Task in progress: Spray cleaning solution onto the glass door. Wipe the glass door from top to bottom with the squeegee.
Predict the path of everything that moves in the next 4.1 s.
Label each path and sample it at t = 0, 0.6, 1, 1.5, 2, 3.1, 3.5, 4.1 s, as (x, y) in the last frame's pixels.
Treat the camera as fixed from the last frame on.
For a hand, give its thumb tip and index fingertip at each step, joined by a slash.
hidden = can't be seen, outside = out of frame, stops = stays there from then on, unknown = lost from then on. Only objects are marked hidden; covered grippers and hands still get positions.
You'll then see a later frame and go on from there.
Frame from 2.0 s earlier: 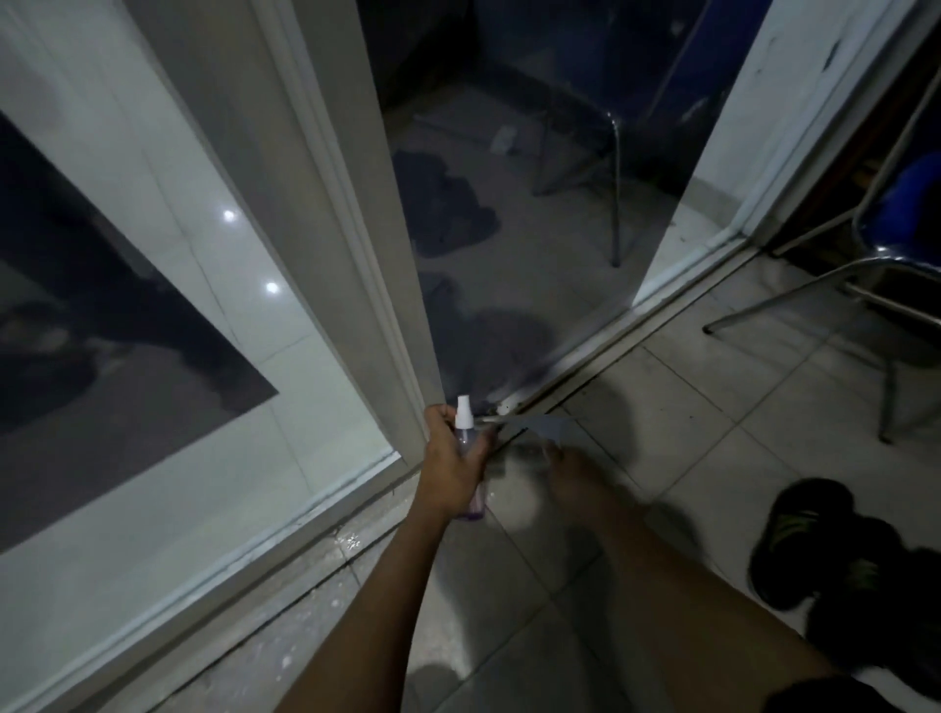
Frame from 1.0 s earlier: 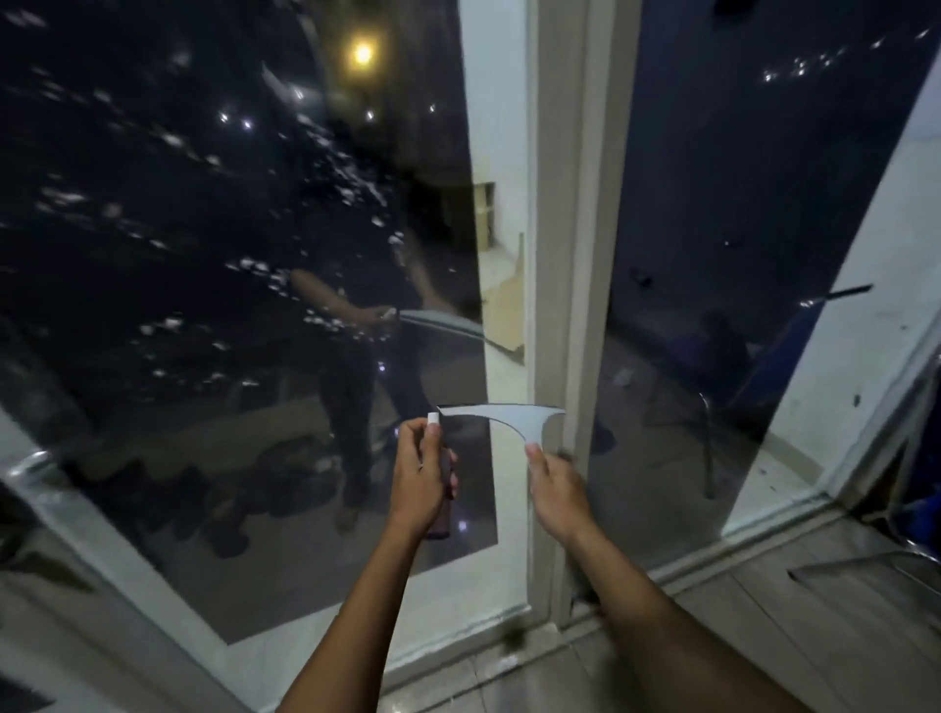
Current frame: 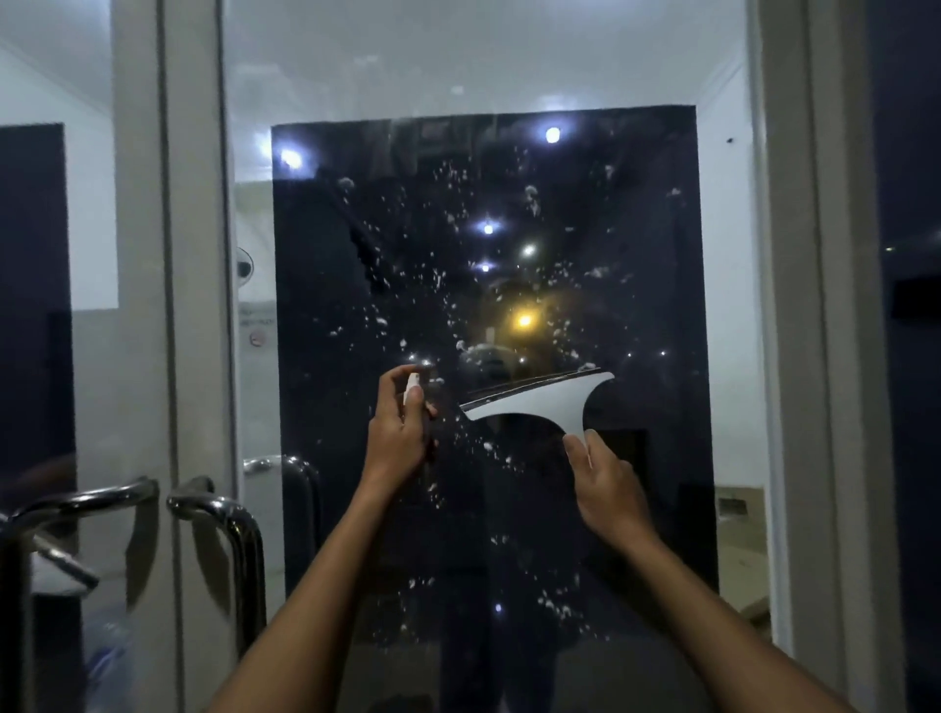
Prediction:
small clear spray bottle with white nozzle: (416, 416) (388, 313) (371, 294) (357, 289) (346, 304) (349, 300) (329, 304) (294, 315)
white squeegee with black blade: (559, 404) (524, 317) (513, 310) (520, 313) (511, 315) (512, 317) (485, 317) (456, 270)
left hand: (414, 385)/(420, 367) (396, 288)/(396, 275) (375, 266)/(375, 255) (358, 262)/(358, 241) (354, 280)/(352, 255) (358, 278)/(354, 253) (341, 277)/(337, 249) (309, 291)/(305, 264)
right hand: (570, 437)/(583, 472) (534, 345)/(546, 376) (524, 340)/(533, 368) (529, 343)/(540, 371) (522, 346)/(532, 374) (521, 348)/(531, 376) (485, 347)/(492, 370) (453, 297)/(461, 313)

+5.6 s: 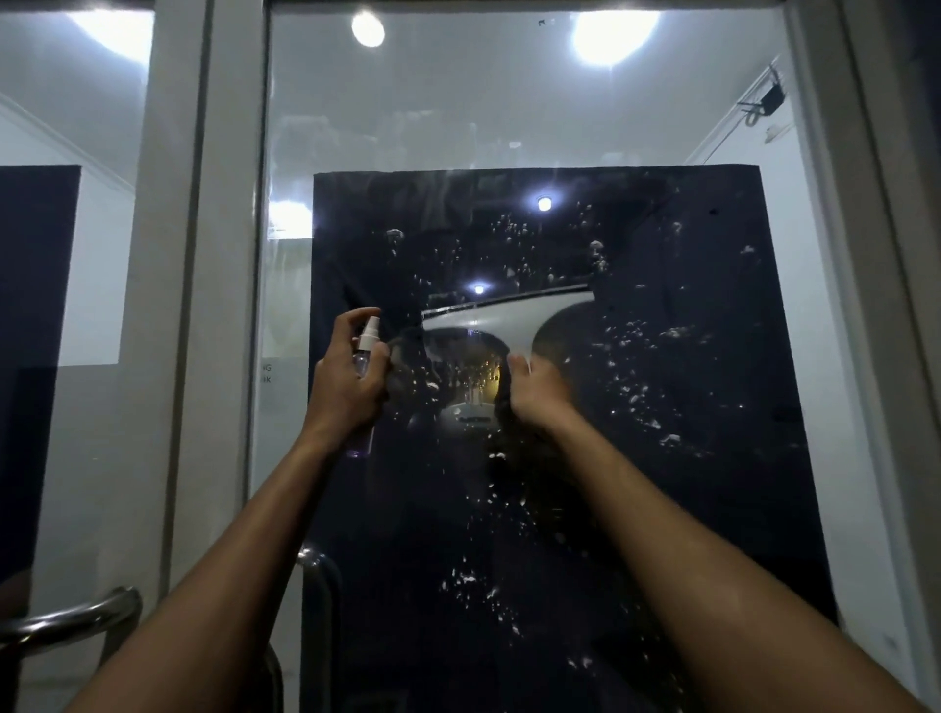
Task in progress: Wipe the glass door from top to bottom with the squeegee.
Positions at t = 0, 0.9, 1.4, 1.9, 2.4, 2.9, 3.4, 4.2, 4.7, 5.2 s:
small clear spray bottle with white nozzle: (362, 368) (355, 349) (335, 346) (337, 359) (352, 346) (339, 360) (310, 367) (267, 388) (250, 387) (279, 357)
white squeegee with black blade: (513, 322) (510, 302) (495, 317) (484, 354) (509, 357) (459, 356) (405, 391) (419, 390) (393, 387) (436, 398)
left hand: (382, 342)/(379, 312) (374, 324)/(370, 292) (354, 321)/(350, 290) (358, 334)/(358, 304) (368, 325)/(363, 300) (358, 340)/(355, 309) (326, 345)/(321, 313) (286, 365)/(285, 336) (265, 365)/(262, 333) (291, 335)/(282, 307)
right hand: (512, 346)/(510, 368) (526, 303)/(511, 345) (501, 330)/(483, 367) (498, 365)/(491, 412) (533, 353)/(563, 396) (481, 349)/(511, 385) (427, 380)/(460, 404) (438, 382)/(476, 417) (421, 380)/(455, 408) (455, 389)/(488, 432)

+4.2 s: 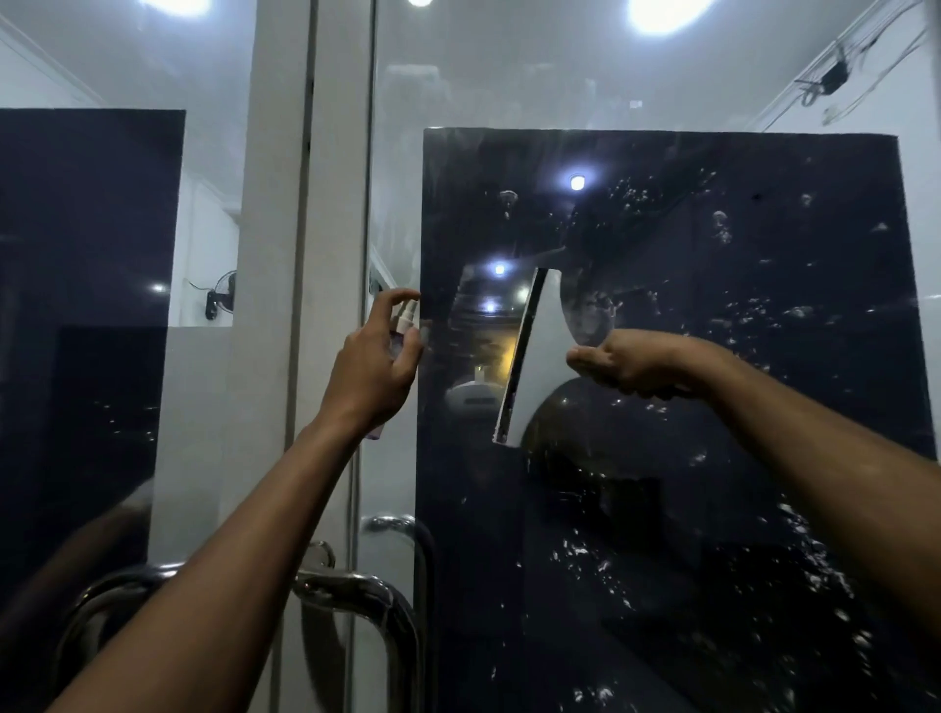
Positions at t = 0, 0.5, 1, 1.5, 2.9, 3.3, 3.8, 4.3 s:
small clear spray bottle with white nozzle: (396, 347) (376, 346) (404, 316) (412, 309) (377, 290) (374, 281) (370, 265) (361, 260)
white squeegee with black blade: (544, 357) (516, 353) (561, 367) (534, 335) (524, 333) (516, 229) (516, 260) (511, 308)
left hand: (415, 325)/(415, 295) (392, 324)/(388, 290) (419, 294)/(409, 265) (428, 286)/(419, 255) (394, 270)/(388, 232) (392, 260)/(384, 222) (385, 247)/(379, 211) (378, 243)/(371, 206)
right hand: (565, 350)/(607, 387) (544, 347)/(584, 378) (582, 358)/(620, 404) (550, 340)/(554, 385) (533, 350)/(521, 390) (527, 243)/(522, 275) (527, 274)/(523, 305) (525, 322)/(519, 355)

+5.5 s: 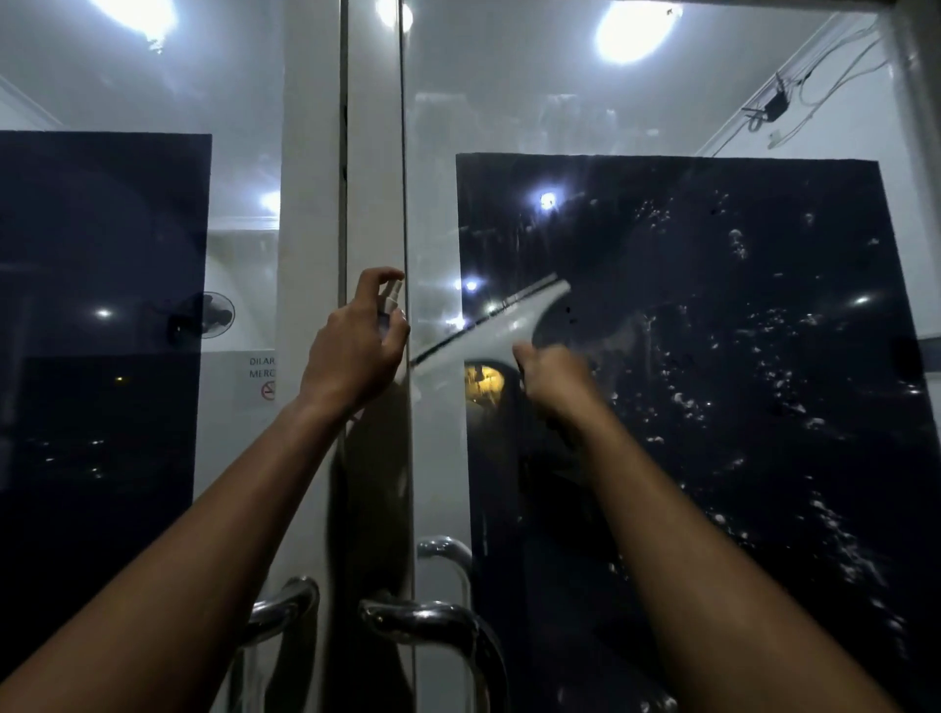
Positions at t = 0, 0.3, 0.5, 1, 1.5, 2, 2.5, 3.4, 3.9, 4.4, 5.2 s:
small clear spray bottle with white nozzle: (384, 325) (387, 329) (383, 331) (358, 345) (360, 358) (369, 366) (370, 376) (361, 393) (393, 403) (410, 401) (438, 395)
white squeegee with black blade: (500, 335) (527, 331) (501, 324) (465, 353) (441, 392) (443, 403) (464, 413) (481, 454) (537, 432) (548, 441) (599, 392)
left hand: (399, 308)/(396, 271) (402, 312)/(399, 274) (401, 313)/(398, 275) (375, 329)/(373, 289) (377, 341)/(374, 303) (386, 349)/(385, 312) (388, 358)/(389, 320) (379, 376)/(379, 338) (412, 385)/(408, 348) (430, 381)/(425, 344) (457, 375)/(456, 341)
right hand: (517, 340)/(524, 374) (547, 326)/(577, 365) (518, 313)/(556, 347) (482, 343)/(528, 367) (467, 380)/(496, 397) (465, 394)/(497, 403) (487, 407)/(510, 415) (497, 450)/(531, 469) (552, 427)/(583, 453) (566, 435)/(598, 465) (611, 382)/(648, 410)

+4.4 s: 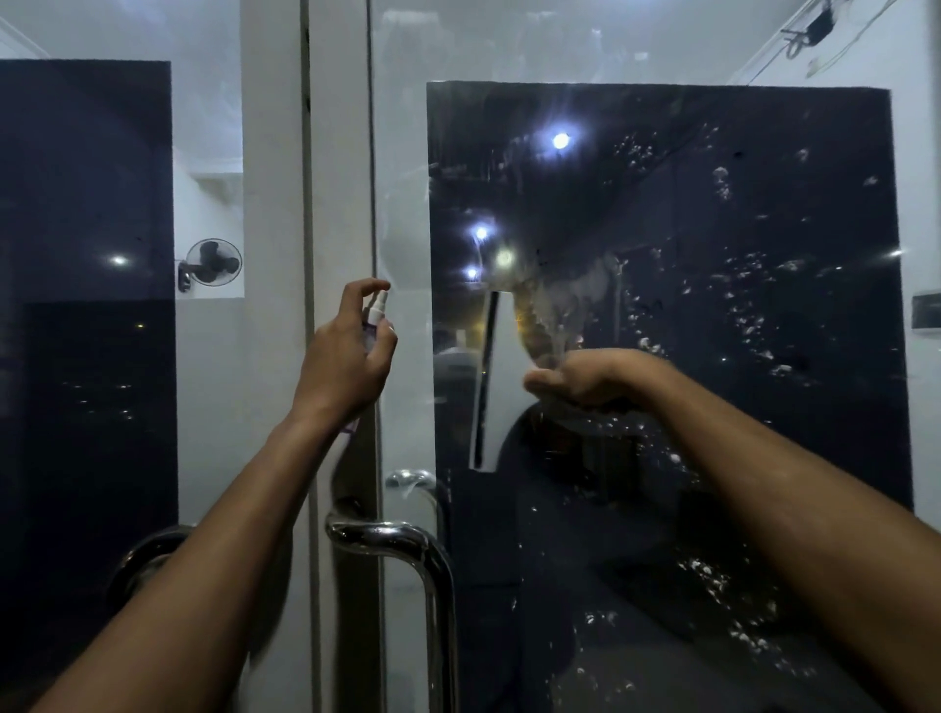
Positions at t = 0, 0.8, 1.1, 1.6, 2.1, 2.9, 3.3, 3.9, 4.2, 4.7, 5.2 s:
small clear spray bottle with white nozzle: (369, 338) (397, 333) (416, 308) (399, 292) (365, 245) (397, 182) (389, 128) (404, 121) (385, 115) (365, 131) (358, 108)
white squeegee with black blade: (507, 381) (558, 334) (490, 306) (459, 290) (498, 253) (530, 286) (528, 287) (530, 216) (496, 148) (479, 164) (486, 164)
left hand: (387, 319)/(383, 282) (416, 314)/(415, 280) (436, 289)/(433, 257) (415, 271)/(412, 239) (380, 224)/(377, 189) (409, 162)/(407, 128) (397, 115)/(387, 77) (415, 104)/(409, 64) (396, 102)/(388, 61) (374, 119)/(368, 76) (366, 95)/(360, 55)
right hand: (524, 375)/(556, 404) (570, 323)/(605, 352) (517, 301)/(543, 328) (474, 283)/(509, 319) (510, 241)/(554, 274) (552, 276)/(586, 313) (547, 272)/(570, 321) (538, 232)/(535, 261) (507, 165)/(504, 185) (495, 188)/(491, 210) (505, 175)/(509, 219)

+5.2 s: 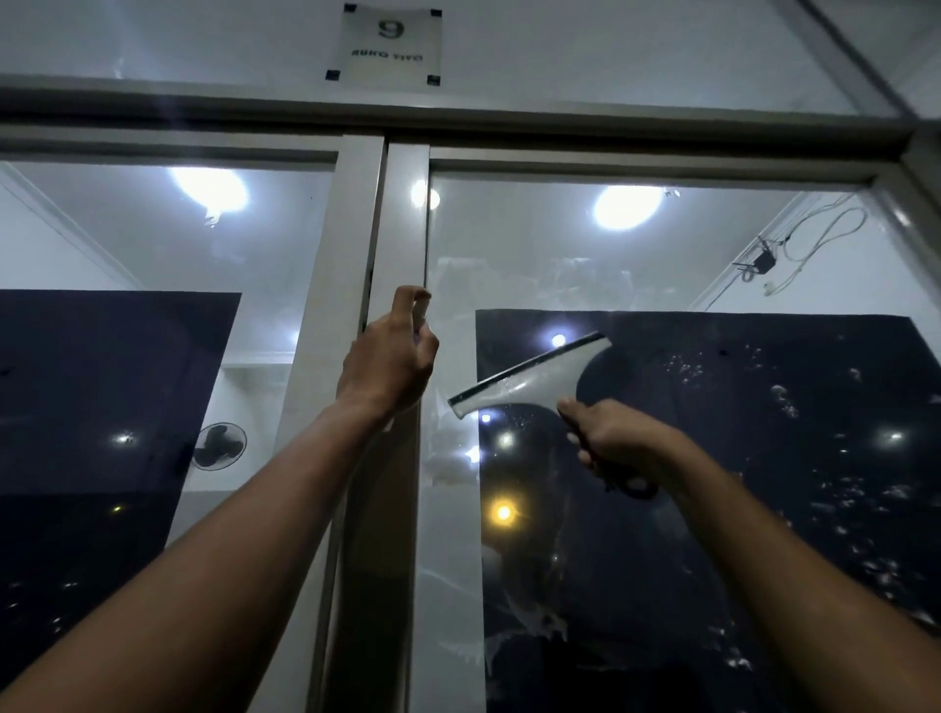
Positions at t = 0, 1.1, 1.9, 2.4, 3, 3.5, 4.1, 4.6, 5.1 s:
small clear spray bottle with white nozzle: (416, 334) (424, 271) (401, 279) (394, 275) (366, 282) (390, 302) (410, 329) (398, 302) (378, 330)
white squeegee with black blade: (543, 384) (504, 319) (500, 302) (487, 314) (448, 313) (506, 325) (515, 364) (528, 311) (515, 336)
left hand: (427, 324)/(424, 291) (435, 260)/(432, 230) (414, 272)/(415, 239) (408, 269)/(409, 235) (384, 272)/(388, 242) (407, 292)/(412, 261) (425, 316)/(424, 282) (414, 288)/(415, 252) (393, 317)/(394, 284)
right hand: (562, 395)/(572, 441) (520, 306)/(560, 335) (508, 293)/(560, 315) (499, 303)/(550, 314) (462, 305)/(514, 305) (526, 318)/(563, 340) (534, 360)/(561, 415) (531, 315)/(525, 350) (520, 364)/(520, 392)

